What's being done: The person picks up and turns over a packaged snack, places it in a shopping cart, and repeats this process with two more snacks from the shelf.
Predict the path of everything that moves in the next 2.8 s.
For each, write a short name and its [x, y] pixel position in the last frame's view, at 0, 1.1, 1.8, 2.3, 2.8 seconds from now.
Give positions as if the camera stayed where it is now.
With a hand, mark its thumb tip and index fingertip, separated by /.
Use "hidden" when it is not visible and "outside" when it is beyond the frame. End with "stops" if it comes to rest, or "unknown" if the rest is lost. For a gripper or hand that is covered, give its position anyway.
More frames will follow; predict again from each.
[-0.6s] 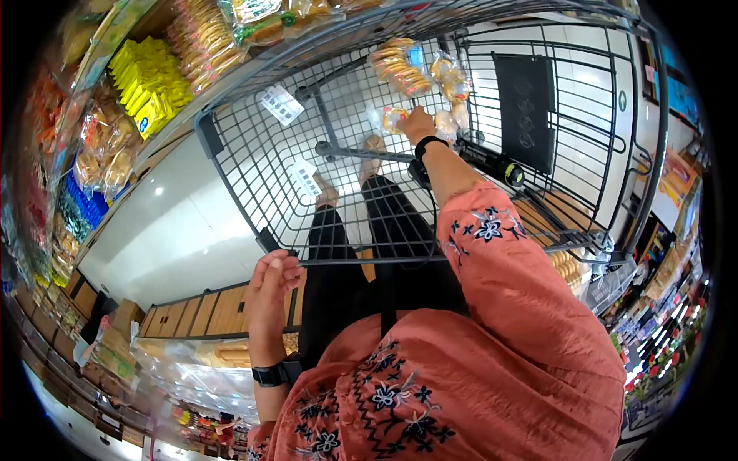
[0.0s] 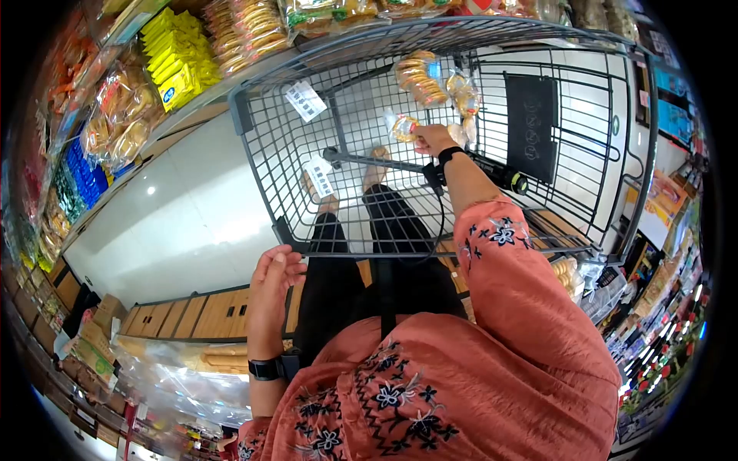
round yellow pastry in clear wrapper: [404, 128] [163, 306] [143, 317] [134, 336] [140, 337]
left hand: [278, 254]/[289, 249] [147, 314]/[157, 283] [142, 330]/[142, 303] [125, 343]/[130, 320] [127, 347]/[129, 317]
right hand: [411, 130]/[414, 134] [189, 330]/[187, 296] [151, 331]/[149, 307] [124, 339]/[127, 325] [129, 335]/[131, 326]

